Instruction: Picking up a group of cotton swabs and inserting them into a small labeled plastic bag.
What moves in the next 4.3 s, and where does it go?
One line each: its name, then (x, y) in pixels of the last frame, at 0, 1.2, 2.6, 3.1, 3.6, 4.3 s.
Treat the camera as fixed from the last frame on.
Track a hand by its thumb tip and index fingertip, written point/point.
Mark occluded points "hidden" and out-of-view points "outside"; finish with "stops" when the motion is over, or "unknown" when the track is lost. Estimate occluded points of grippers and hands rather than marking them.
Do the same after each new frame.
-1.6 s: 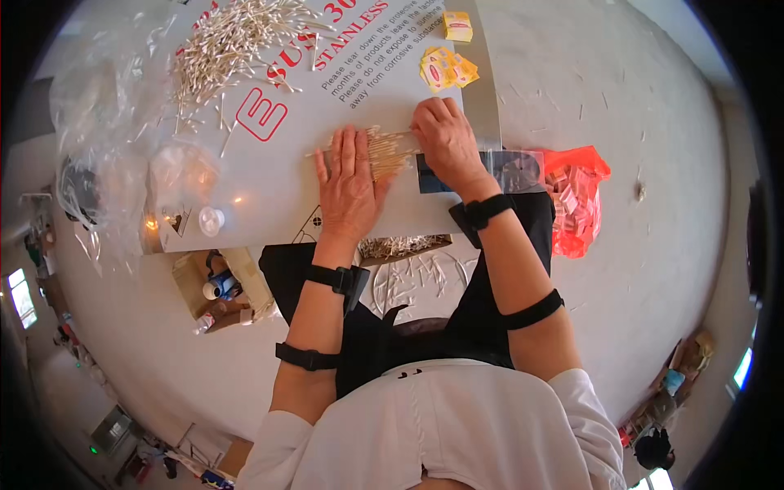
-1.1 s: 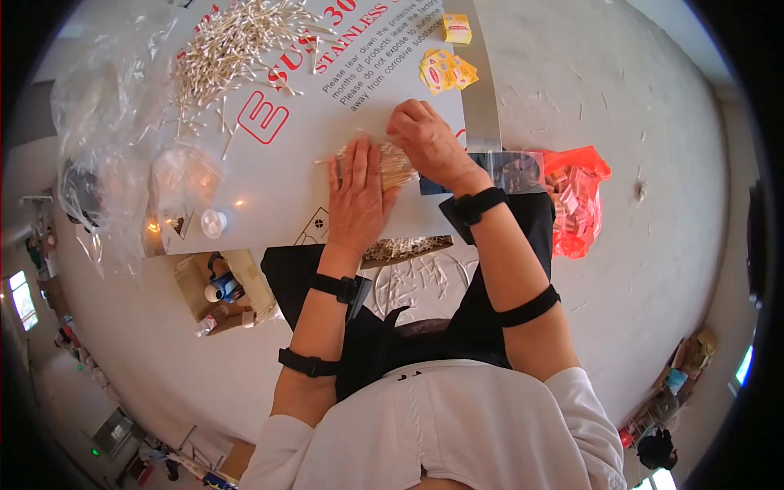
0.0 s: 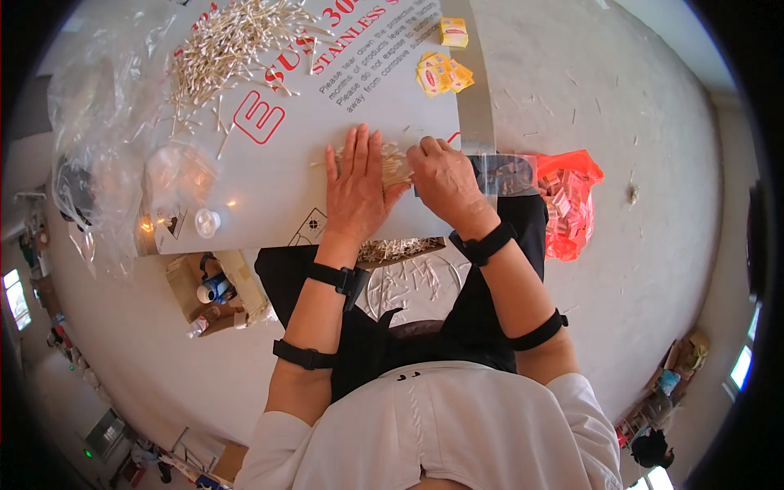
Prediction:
left hand: (405, 183)/(375, 132) (407, 182)/(376, 135) (348, 147)/(341, 137) (359, 169)/(357, 158) (343, 175)/(340, 165) (333, 170)/(322, 146)
right hand: (420, 168)/(422, 164) (405, 124)/(401, 111) (407, 144)/(410, 131) (400, 151)/(400, 148) (409, 158)/(416, 154) (440, 164)/(437, 140)

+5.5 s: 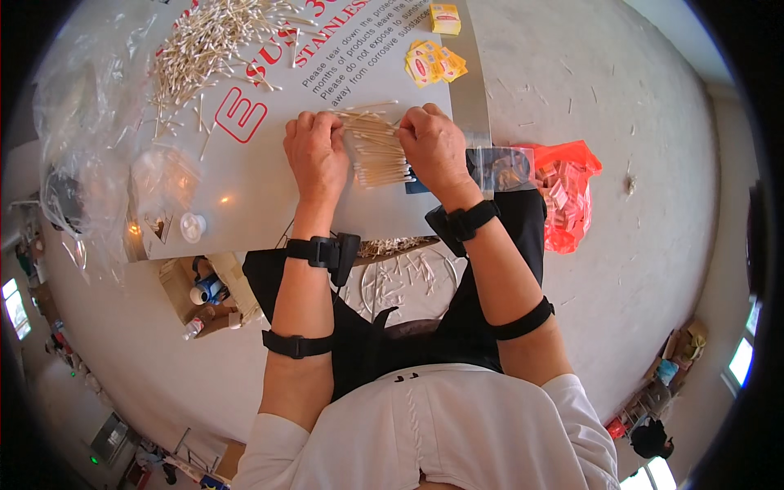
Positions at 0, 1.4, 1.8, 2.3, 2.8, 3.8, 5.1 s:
bunch of cotton swabs: (377, 154) (384, 173) (382, 174) (396, 174) (395, 178) (409, 169) (410, 173)
left hand: (337, 133)/(336, 125) (409, 205)/(390, 152) (350, 166)/(342, 133) (380, 168)/(382, 152) (381, 156)/(382, 138) (407, 190)/(402, 148) (345, 191)/(340, 169)
right hand: (402, 131)/(406, 131) (432, 170)/(429, 156) (419, 165)/(415, 145) (455, 163)/(446, 143) (446, 170)/(441, 152) (470, 158)/(458, 137) (467, 192)/(463, 179)

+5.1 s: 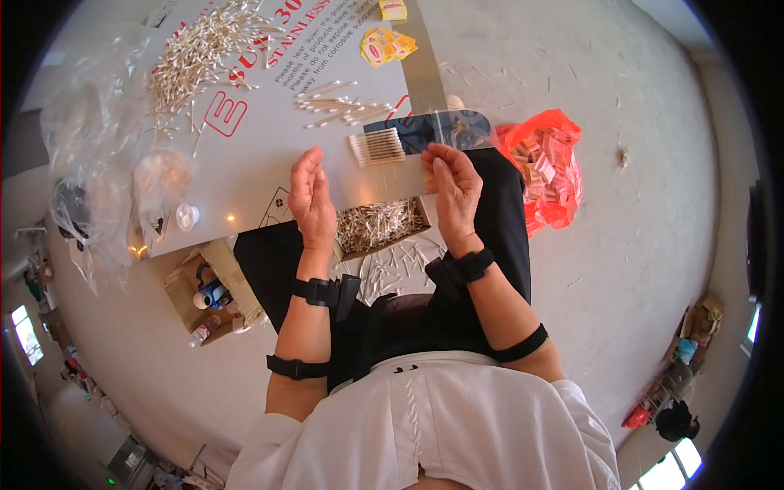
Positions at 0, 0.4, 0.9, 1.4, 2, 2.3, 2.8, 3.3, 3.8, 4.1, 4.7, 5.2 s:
left hand: (321, 170)/(316, 151) (361, 189)/(347, 150) (380, 187)/(355, 138) unknown
right hand: (436, 159)/(431, 147) (424, 180)/(419, 164) (423, 182)/(415, 162) (414, 165)/(408, 150) (410, 167)/(407, 153) (408, 164)/(406, 150) (408, 156)/(407, 138) (405, 150)/(405, 135) (406, 146)/(403, 130) (406, 148)/(403, 132) (400, 127)/(400, 121) (391, 118)/(391, 118)

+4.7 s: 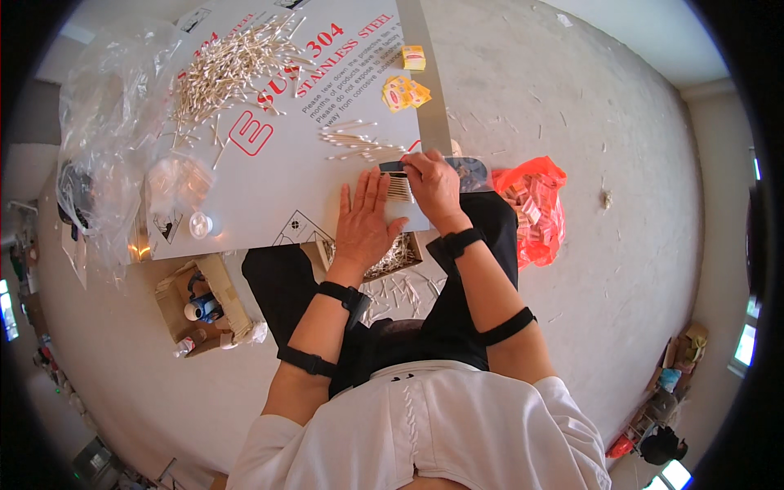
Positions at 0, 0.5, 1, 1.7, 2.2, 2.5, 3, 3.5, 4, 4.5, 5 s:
bunch of cotton swabs: (391, 186) (391, 186) (393, 185) (394, 181) (403, 178) (405, 178) (406, 178) hidden hidden hidden (420, 177)
right hand: (407, 167)/(407, 162) (399, 158)/(399, 158) (407, 181)/(402, 161) (412, 178)/(419, 154) (433, 165)/(428, 146) (423, 183)/(431, 160) (425, 194)/(426, 181) (425, 188)/(426, 185) (422, 194)/(422, 163) (444, 178)/(450, 178) (442, 171)/(445, 171)

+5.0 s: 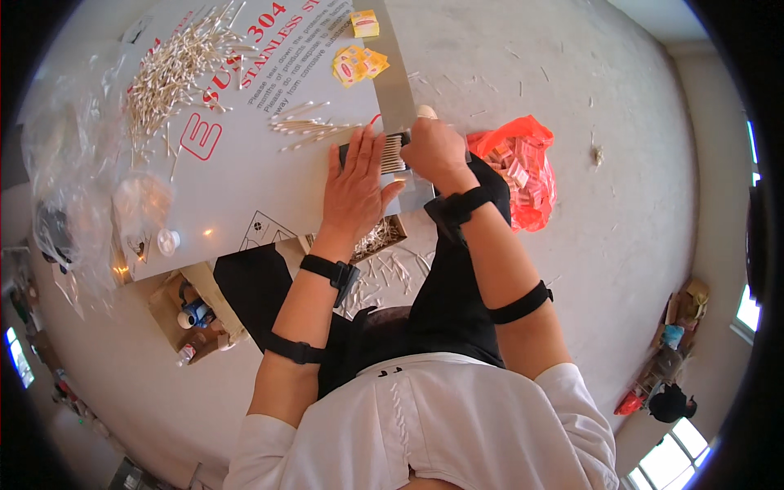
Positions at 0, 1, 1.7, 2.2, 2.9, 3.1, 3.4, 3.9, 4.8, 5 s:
bunch of cotton swabs: (387, 154) (405, 148) (403, 150) (405, 149) (402, 154) (400, 154) (402, 152) (405, 152) stops
small clear plastic bag: (438, 144) (433, 146) (423, 148) (420, 147) (420, 150) (419, 150) (420, 148) stops
yellow paper label: hidden hidden hidden hidden (336, 75) (333, 74) (362, 99) (377, 156) (397, 152) (404, 153)
left hand: (399, 181)/(378, 132) (418, 170)/(398, 124) (375, 138)/(362, 110) (381, 141)/(364, 112) (328, 83)/(318, 71) (328, 76)/(317, 69) (351, 104)/(350, 111) (366, 158)/(353, 167) (380, 148)/(370, 149) (388, 147)/(374, 147)
right hand: (412, 144)/(416, 143) (455, 131)/(462, 127) (420, 134)/(422, 135) (414, 134)/(416, 137) stops

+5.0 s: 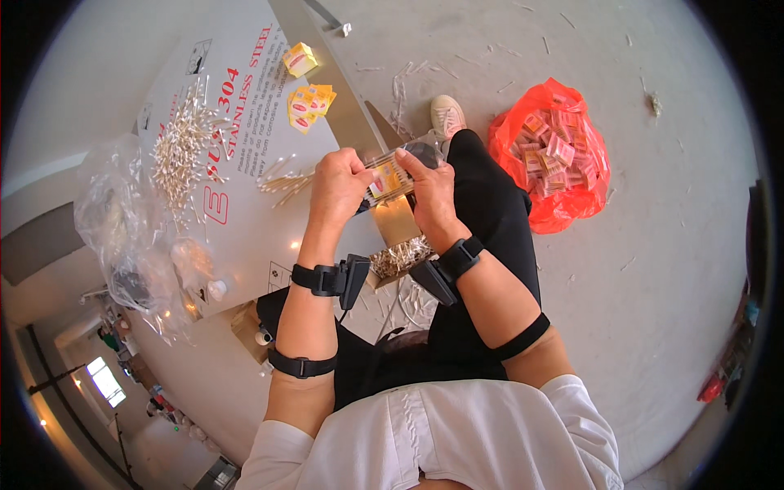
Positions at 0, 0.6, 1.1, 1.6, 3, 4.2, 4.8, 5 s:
bunch of cotton swabs: (387, 178) (383, 179) (384, 179) (369, 180) stops
small bunch of cotton swabs: (284, 181) (284, 181) (284, 181) (286, 179) (309, 199) (303, 203) (300, 216) (303, 218)
small clear plastic bag: (403, 170) (399, 173) (399, 171) (389, 174) (383, 178) stops
left hand: (374, 173)/(360, 178) (395, 205)/(347, 171) (383, 202)/(338, 172) (283, 191)/(256, 167) (355, 210)/(303, 183) (303, 195)/(293, 173) (283, 200)/(285, 173) (286, 201)/(289, 175)
right hand: (398, 150)/(398, 154) (414, 169)/(423, 186) (420, 165)/(427, 176) (366, 191)/(366, 176) (337, 181)/(331, 167) (317, 159)/(313, 146) unknown

